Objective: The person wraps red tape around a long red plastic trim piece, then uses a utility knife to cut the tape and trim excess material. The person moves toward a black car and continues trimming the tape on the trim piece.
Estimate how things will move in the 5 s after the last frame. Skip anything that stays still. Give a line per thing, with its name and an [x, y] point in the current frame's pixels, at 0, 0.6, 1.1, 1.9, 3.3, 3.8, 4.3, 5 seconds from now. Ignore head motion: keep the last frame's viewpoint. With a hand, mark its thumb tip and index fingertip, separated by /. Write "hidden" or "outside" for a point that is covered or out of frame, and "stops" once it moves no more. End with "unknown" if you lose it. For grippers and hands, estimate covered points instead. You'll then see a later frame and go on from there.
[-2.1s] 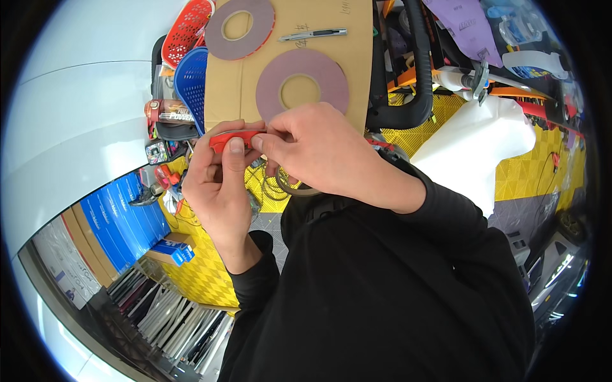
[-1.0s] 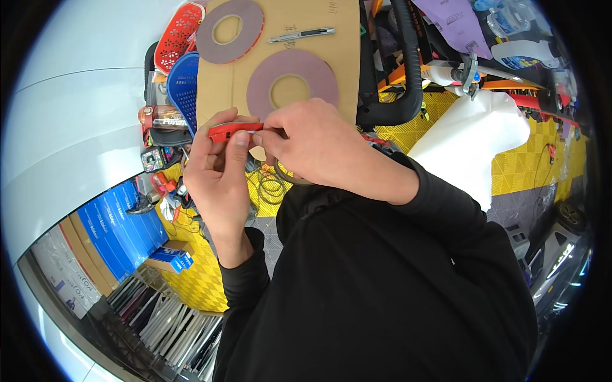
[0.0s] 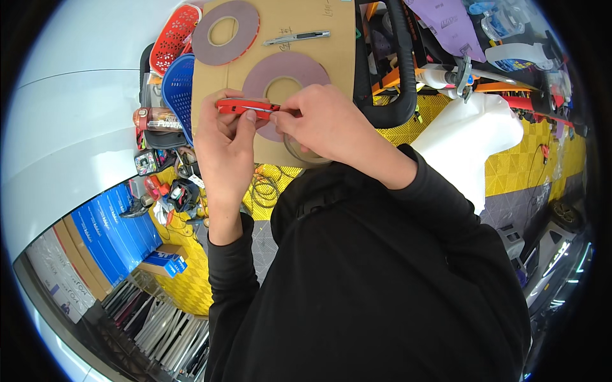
long red trim piece: [262, 109] [271, 121] [261, 114] [230, 133] [229, 156] [226, 156] [222, 159] [216, 157]
thin red tape roll: [306, 148] [284, 130] [273, 122] [244, 129] [202, 96] [192, 101] [190, 102] [196, 92]
left hand: [248, 111]/[240, 93] [216, 131]/[211, 126] [221, 163]/[219, 162] [257, 198]/[264, 184] [258, 209]/[262, 196] [257, 214]/[262, 200] [256, 217]/[259, 202] [260, 220]/[266, 204]
right hand: [277, 118]/[289, 126] [287, 124]/[291, 99] [282, 100]/[277, 82] [234, 89]/[229, 69] [222, 134]/[224, 119] [217, 135]/[219, 121] [214, 137]/[213, 124] [202, 137]/[179, 80]

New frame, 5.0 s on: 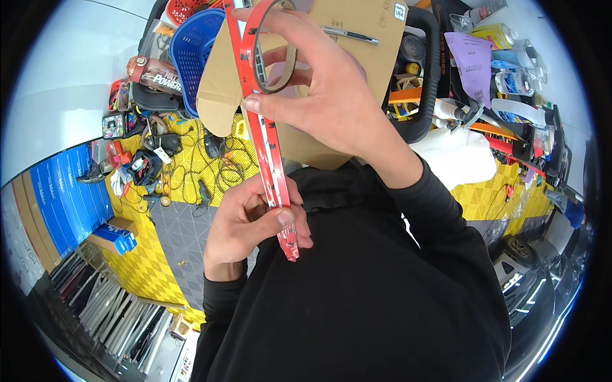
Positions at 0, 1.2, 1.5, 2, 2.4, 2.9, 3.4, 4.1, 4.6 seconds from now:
long red trim piece: [262, 129] [273, 130] [269, 131] [283, 133] [283, 127] [279, 102] [284, 102] [296, 108] [292, 108]
thin red tape roll: [269, 44] [281, 45] [272, 54] [282, 38] [288, 29] [316, 43] [342, 55] [352, 10] [345, 18]
left hand: [291, 212]/[295, 195] [281, 164]/[296, 158] [277, 146]/[295, 166] [293, 166]/[313, 133] [290, 190]/[305, 120] [290, 123]/[306, 95] [293, 127]/[306, 123] [302, 136]/[306, 150] [296, 145]/[305, 157]
right hand: [251, 100]/[253, 22] [282, 104]/[250, 51] [281, 111]/[249, 65] [282, 93]/[255, 68] [282, 86]/[262, 57] [290, 106]/[280, 86] [313, 104]/[308, 88] [310, 58]/[320, 41] [323, 63]/[310, 47]

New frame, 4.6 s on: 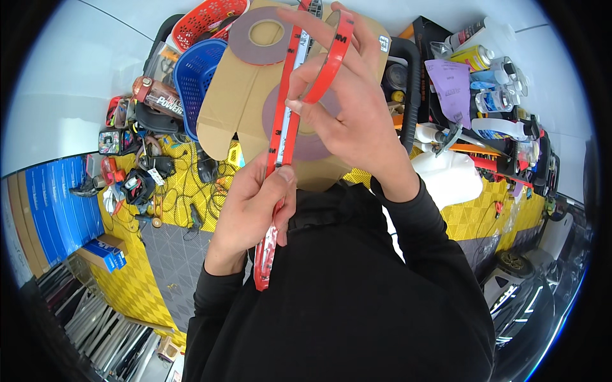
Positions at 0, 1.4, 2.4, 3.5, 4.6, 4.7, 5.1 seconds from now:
long red trim piece: [284, 136] [273, 122] [282, 130] [283, 160] [285, 164] stops
thin red tape roll: [330, 59] [346, 85] [331, 79] [300, 58] [339, 50] stops
left hand: [288, 168]/[295, 178] [287, 131]/[301, 134] [294, 131]/[287, 163] [298, 158]/[288, 192] [292, 172]/[284, 204] stops
right hand: [311, 98]/[301, 85] [282, 101]/[296, 26] [303, 113]/[312, 89] [295, 135]/[282, 59] [310, 95]/[282, 79] stops

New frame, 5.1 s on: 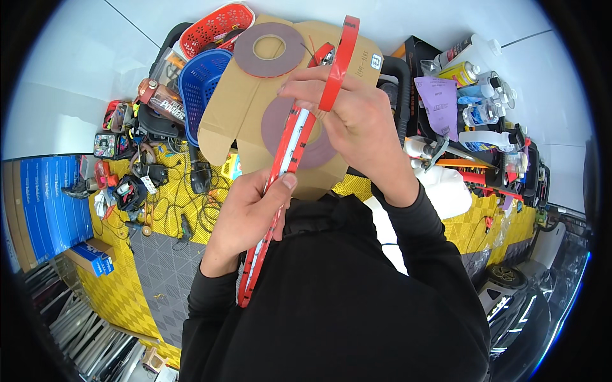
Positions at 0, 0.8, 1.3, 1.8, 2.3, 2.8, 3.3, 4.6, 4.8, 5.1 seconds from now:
long red trim piece: [284, 164] [280, 186] [266, 190] [281, 166] [287, 166] [283, 175] [282, 179] [273, 216] [268, 223] [273, 225]
thin red tape roll: [339, 64] [314, 84] [311, 106] [367, 122] [366, 106] [378, 103] [376, 104] [347, 94] [332, 97] [362, 97]
left hand: [291, 174]/[281, 204] [302, 147]/[307, 150] [290, 153]/[301, 146] [302, 160]/[307, 164] [306, 164]/[313, 153] [305, 172]/[313, 160] [306, 174]/[313, 161] [299, 165]/[305, 173] [304, 152]/[313, 158] [306, 165]/[302, 184]
right hand: [309, 98]/[289, 88] [304, 124]/[293, 116] [299, 148]/[285, 140] [308, 142]/[313, 137] [307, 133]/[320, 110] [312, 132]/[321, 101] [310, 124]/[311, 91] [310, 137]/[299, 115] [307, 142]/[297, 121] [314, 143]/[303, 126]

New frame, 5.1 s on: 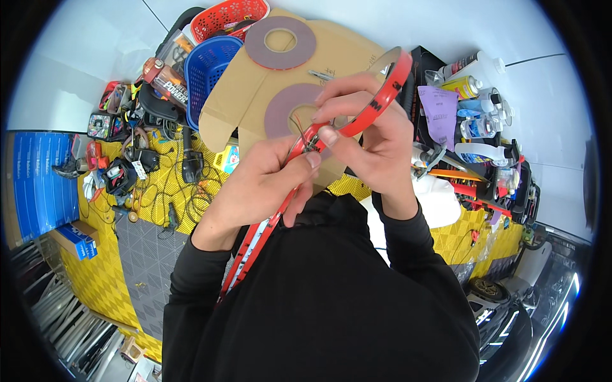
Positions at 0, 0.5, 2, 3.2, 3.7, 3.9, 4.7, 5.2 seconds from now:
long red trim piece: [275, 212] [269, 223] [272, 205] [277, 125] [296, 141] [286, 163] [292, 160] [297, 167]
thin red tape roll: [378, 93] [355, 78] [308, 81] [295, 97] [302, 118] [296, 132] [320, 146] [330, 151]
silver utility knife: [323, 75] [323, 75] [323, 75] [343, 93] [355, 141] [332, 134] [354, 146] [337, 170]
left hand: [314, 155]/[307, 174] [311, 162]/[300, 186] [301, 147]/[307, 172] [292, 129]/[283, 119] [300, 148]/[297, 142] [296, 167]/[295, 154] [306, 168]/[300, 143] [309, 179]/[305, 150]
right hand: [325, 133]/[317, 114] [318, 129]/[322, 114] [305, 132]/[310, 121] [344, 110]/[343, 107] [356, 162]/[349, 157] [326, 154]/[322, 151] [339, 159]/[336, 157] [341, 182]/[343, 187]

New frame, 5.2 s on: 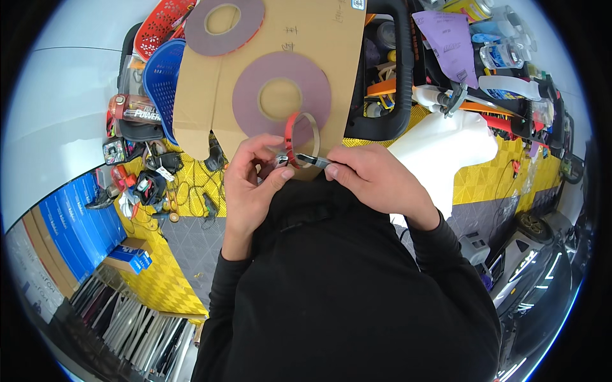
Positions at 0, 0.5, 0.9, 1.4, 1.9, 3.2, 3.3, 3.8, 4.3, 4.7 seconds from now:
long red trim piece: [275, 162] [283, 167] [284, 163] [263, 157] [258, 144] [257, 138] [252, 158] [165, 283] [164, 274] [165, 286]
thin red tape roll: [302, 139] [302, 148] [309, 144] [290, 148] [287, 138] [286, 31] stops
silver utility knife: [316, 161] [311, 168] [312, 164] [296, 137] [277, 109] [296, 75] [278, 116] [202, 197] [185, 184] [208, 170]
left hand: [294, 171]/[279, 140] [298, 178]/[290, 154] [299, 173]/[295, 151] [276, 163]/[274, 150] [272, 155]/[264, 115] [266, 156]/[255, 140] [246, 171]/[254, 160] [91, 314]/[112, 228] [74, 182]/[112, 184] [125, 235]/[157, 219]
right hand: [330, 167]/[336, 171] [322, 176]/[327, 177] [324, 173]/[328, 173] [506, 105]/[498, 117] [274, 133]/[270, 127] [269, 136]/[271, 125] [261, 158]/[263, 129] [228, 204]/[225, 178] [208, 207]/[163, 152] [258, 154]/[179, 137]

